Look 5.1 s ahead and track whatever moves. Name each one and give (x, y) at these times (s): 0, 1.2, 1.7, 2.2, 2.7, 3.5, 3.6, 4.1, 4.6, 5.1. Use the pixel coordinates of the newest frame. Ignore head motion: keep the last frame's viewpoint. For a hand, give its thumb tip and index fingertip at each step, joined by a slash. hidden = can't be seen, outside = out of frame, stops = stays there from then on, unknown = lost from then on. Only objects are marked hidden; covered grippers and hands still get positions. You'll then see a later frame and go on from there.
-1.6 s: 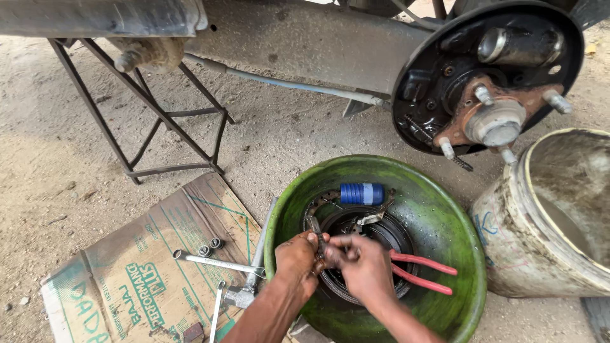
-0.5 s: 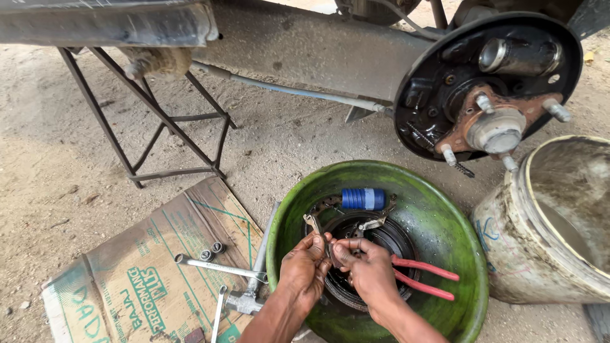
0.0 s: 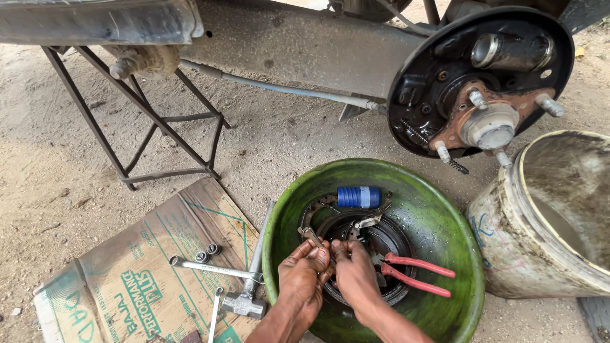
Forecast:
metal brake adjuster strut: (319, 248) (320, 245) (319, 245) (314, 251) (308, 254) (309, 262) (310, 263) (309, 270) (307, 255) (307, 246)
small piece of brown sandpaper: (333, 255) hidden (339, 245) (322, 267) hidden hidden hidden (309, 253) (309, 261) (305, 255)
left hand: (323, 251)/(324, 241) (326, 250)/(327, 242) (319, 245)/(322, 235) (306, 245)/(321, 247) (297, 239)/(312, 225) (302, 238)/(318, 235) (303, 239)/(317, 236) (308, 240)/(325, 234) (301, 235)/(314, 232) (304, 228)/(315, 226)
right hand: (335, 241)/(335, 252) (342, 236)/(344, 245) (344, 228)/(348, 231) (320, 258)/(320, 252) (310, 278)/(320, 244) (334, 248)/(332, 237) (333, 253)/(330, 239) (317, 272)/(315, 258) (309, 267)/(307, 265) (309, 257)/(306, 254)

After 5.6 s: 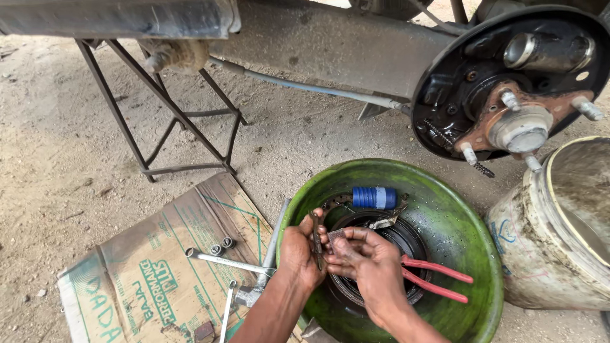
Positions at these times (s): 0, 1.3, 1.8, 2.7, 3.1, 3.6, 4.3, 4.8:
metal brake adjuster strut: (317, 244) (320, 243) (340, 230) (337, 231) (332, 230) (327, 230) (337, 233) (335, 224)
small piece of brown sandpaper: (336, 238) (339, 265) (368, 238) (359, 243) (356, 245) (373, 240) (372, 239) (364, 240)
left hand: (308, 216)/(321, 212) (314, 225)/(320, 225) (349, 238)/(349, 233) (350, 238)/(350, 232) (346, 238)/(346, 234) (340, 237)/(341, 232) (350, 240)/(351, 233) (347, 233)/(349, 226)
right hand: (341, 243)/(337, 237) (340, 257)/(340, 264) (369, 225)/(367, 235) (364, 226)/(357, 240) (362, 230)/(359, 244) (380, 227)/(373, 245) (378, 230)/(372, 245) (368, 225)/(366, 234)

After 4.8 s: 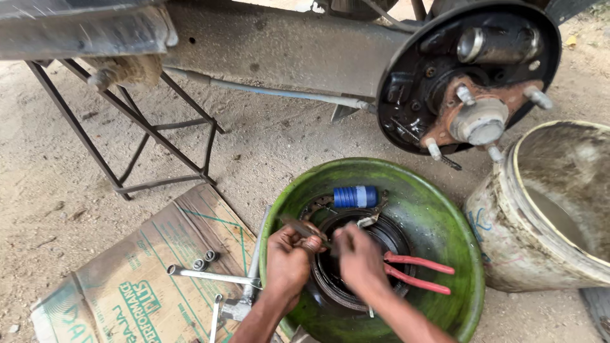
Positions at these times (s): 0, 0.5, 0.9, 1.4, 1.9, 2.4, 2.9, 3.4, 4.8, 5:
metal brake adjuster strut: (305, 232) (307, 234) (319, 239) (317, 243) (317, 243) (310, 247) (311, 251) (320, 251) (327, 261) (326, 261)
small piece of brown sandpaper: (336, 245) (341, 253) (340, 253) (340, 252) (335, 256) (339, 258) (337, 257) (341, 260) (337, 244) (343, 241)
left hand: (319, 239)/(320, 232) (323, 241)/(324, 234) (330, 248)/(332, 243) (326, 247)/(330, 242) (326, 247)/(329, 247) (320, 249)/(323, 250) (321, 257)/(323, 255) (329, 255)/(334, 257) (336, 269)/(333, 245) (329, 273)/(330, 246)
right hand: (339, 229)/(339, 238) (342, 237)/(343, 250) (355, 230)/(352, 238) (344, 235)/(338, 250) (340, 238)/(335, 254) (342, 238)/(333, 250) (340, 241)/(334, 255) (341, 239)/(336, 253) (335, 242)/(341, 246) (336, 247)/(340, 253)

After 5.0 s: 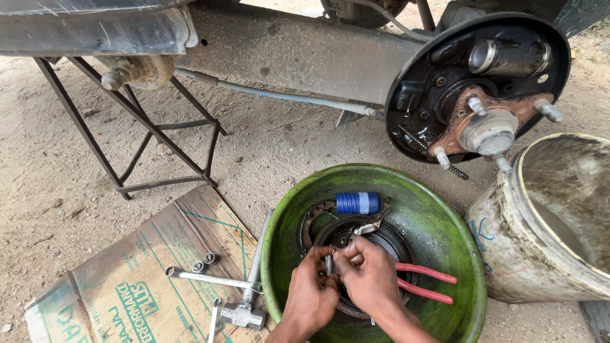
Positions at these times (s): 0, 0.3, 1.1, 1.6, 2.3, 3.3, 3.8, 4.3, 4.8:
metal brake adjuster strut: (329, 267) (333, 267) (331, 280) stops
small piece of brown sandpaper: (347, 247) (359, 241) (341, 247) (336, 251) (334, 253) (337, 244) (340, 245) (339, 245) (337, 252)
left hand: (332, 279)/(334, 252) (341, 287)/(330, 244) (343, 282)/(328, 264) (341, 284)/(333, 265) (335, 287)/(332, 264) (343, 280)/(334, 259) stops
right hand: (339, 252)/(343, 259) (363, 235)/(361, 237) (340, 254)/(340, 243) (335, 257)/(337, 253) (336, 259)/(337, 255) (337, 253)/(339, 246) (340, 252)/(341, 250) (340, 253)/(343, 252) (338, 258)/(339, 255)

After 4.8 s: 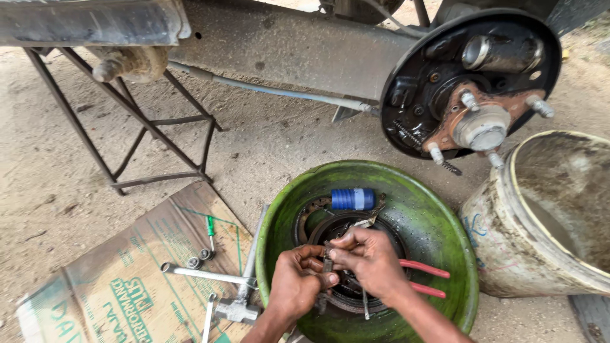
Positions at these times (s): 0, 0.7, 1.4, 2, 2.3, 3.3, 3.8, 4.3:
metal brake adjuster strut: (326, 275) (324, 274) (327, 277) (326, 277) (329, 276) (326, 275) (326, 278) (314, 261)
small piece of brown sandpaper: (333, 247) (351, 241) (336, 250) (333, 246) (336, 246) (333, 241) (348, 236) (359, 234)
left hand: (336, 278)/(333, 256) (335, 269)/(323, 247) (341, 277)/(325, 260) (339, 276)/(324, 258) (341, 274)/(327, 258) (338, 275)/(327, 258) (337, 272)/(328, 252) (314, 240)/(322, 245)
right hand: (334, 253)/(335, 250) (349, 242)/(351, 236) (335, 254)/(341, 254) (333, 251)/(342, 253) (335, 251)/(342, 249) (334, 245)/(340, 246) (345, 240)/(346, 233) (359, 241)/(360, 233)

